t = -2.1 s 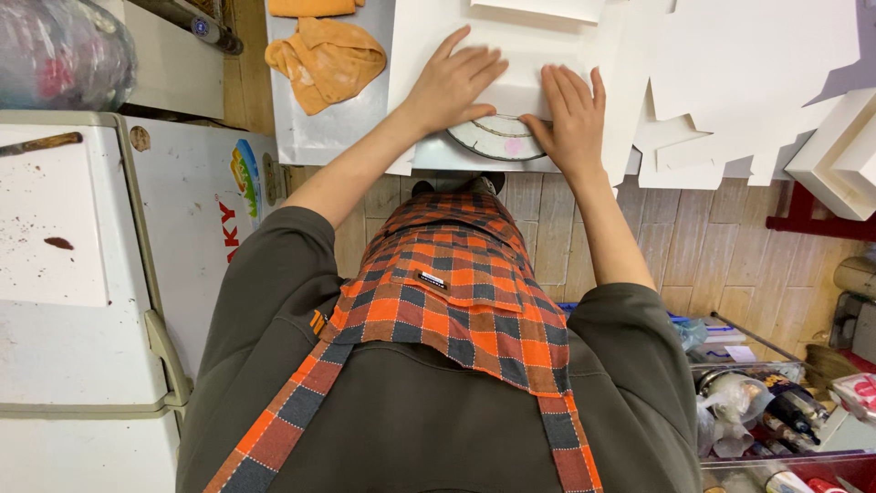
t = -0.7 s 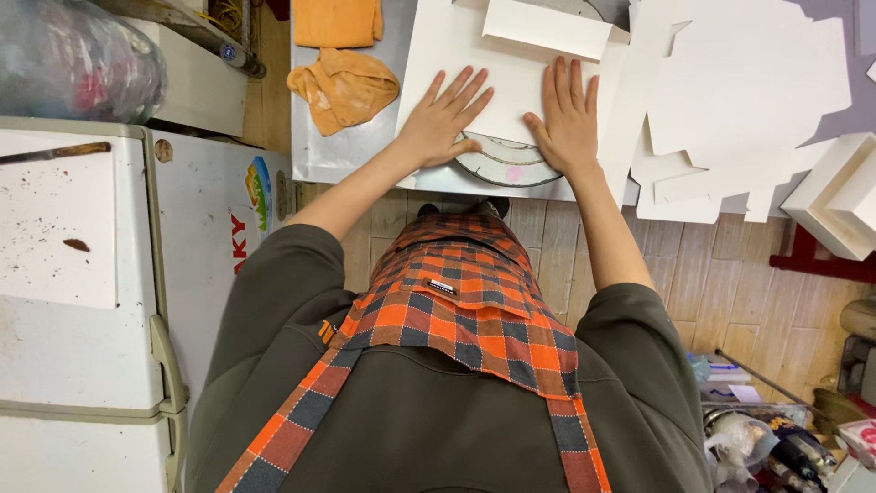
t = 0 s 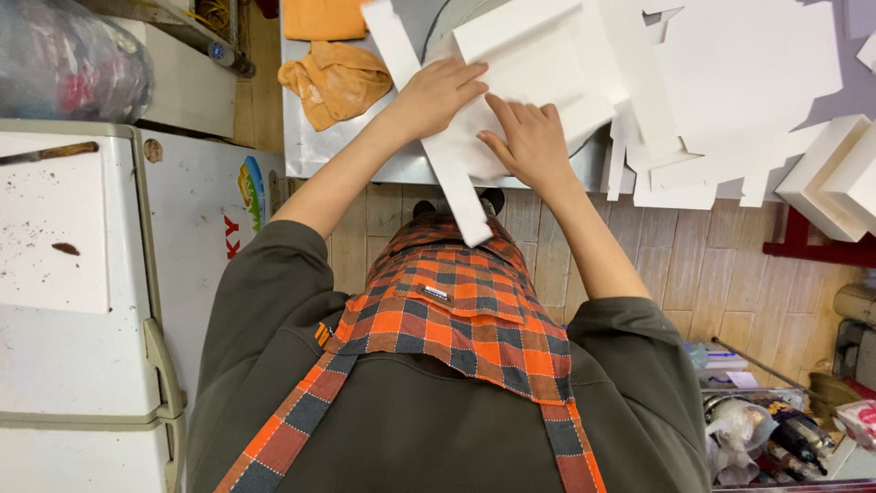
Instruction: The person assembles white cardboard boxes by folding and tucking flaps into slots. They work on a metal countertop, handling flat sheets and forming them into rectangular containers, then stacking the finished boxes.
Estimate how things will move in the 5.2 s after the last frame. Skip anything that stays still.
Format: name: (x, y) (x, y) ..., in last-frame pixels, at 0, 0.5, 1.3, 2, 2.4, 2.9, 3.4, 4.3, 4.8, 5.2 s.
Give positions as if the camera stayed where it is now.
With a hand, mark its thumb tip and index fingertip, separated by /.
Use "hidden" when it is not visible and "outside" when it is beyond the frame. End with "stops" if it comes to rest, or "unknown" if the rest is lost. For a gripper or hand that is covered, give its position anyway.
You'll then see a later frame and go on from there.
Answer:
white cardboard box blank: (534, 75) (536, 95) (532, 90) (481, 95) (499, 111) (503, 113) (502, 123) (501, 115) (505, 113) (508, 112)
left hand: (461, 96)/(482, 81) (469, 122)/(474, 56) (459, 115)/(433, 114) (519, 173)/(518, 171) (424, 101)/(402, 77) (443, 100)/(455, 74) (445, 134)/(450, 116) (466, 115)/(482, 88) (470, 118)/(514, 99) (439, 158)/(437, 141)
right hand: (482, 135)/(493, 98) (561, 171)/(568, 146) (669, 82)/(640, 81) (549, 100)/(584, 82) (581, 101)/(585, 78) (570, 106)/(580, 73) (535, 211)/(526, 135) (517, 128)/(514, 113) (515, 132)/(528, 110) (520, 119)/(525, 124)

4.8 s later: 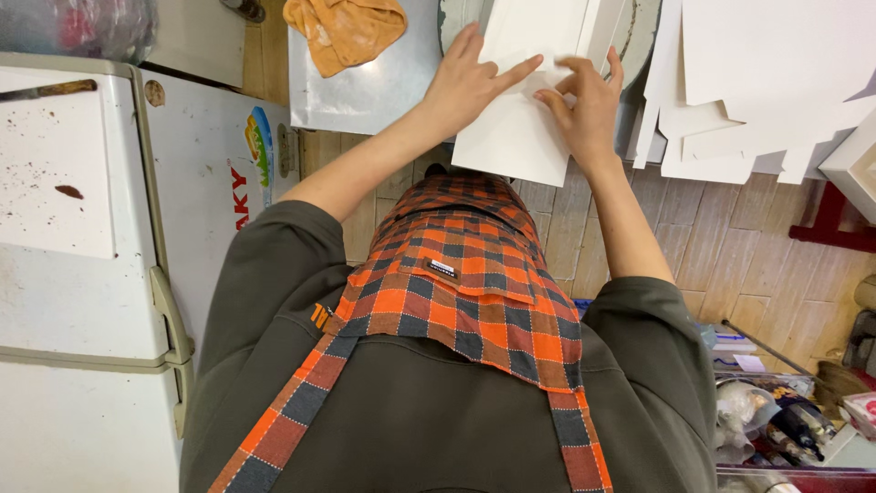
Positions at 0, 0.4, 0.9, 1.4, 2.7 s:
white cardboard box blank: (531, 71) (535, 70) (539, 71) (558, 41) (523, 58)
left hand: (492, 74)/(543, 54) (454, 119)/(454, 99) (479, 92)/(482, 94) (476, 43)/(479, 27) (609, 98)/(621, 66)
right hand: (540, 93)/(558, 69) (547, 79)/(553, 85) (554, 79)/(561, 74) (576, 106)/(631, 72) (635, 85)/(627, 67)

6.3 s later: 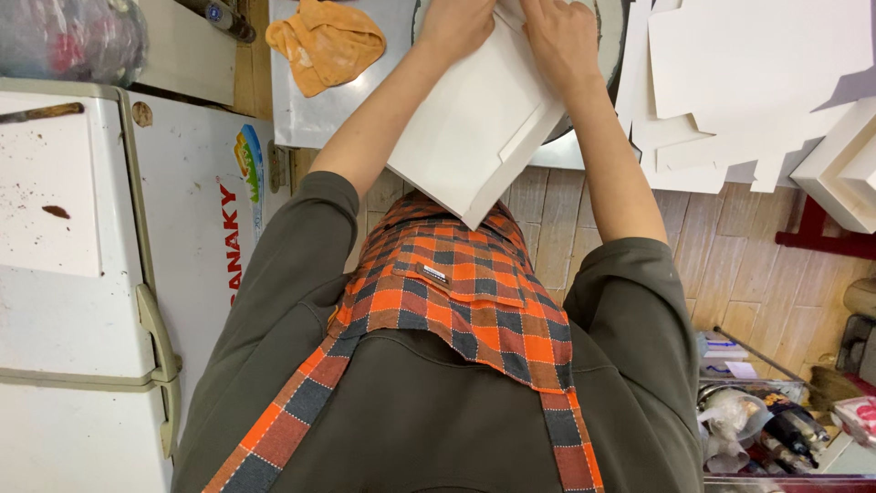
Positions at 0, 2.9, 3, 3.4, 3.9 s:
white cardboard box blank: (486, 110) (548, 108) (549, 109) (527, 114) (514, 122)
right hand: (535, 18)/outside (550, 19)/outside (549, 16)/outside (623, 108)/(594, 91) (570, 127)/(571, 112)

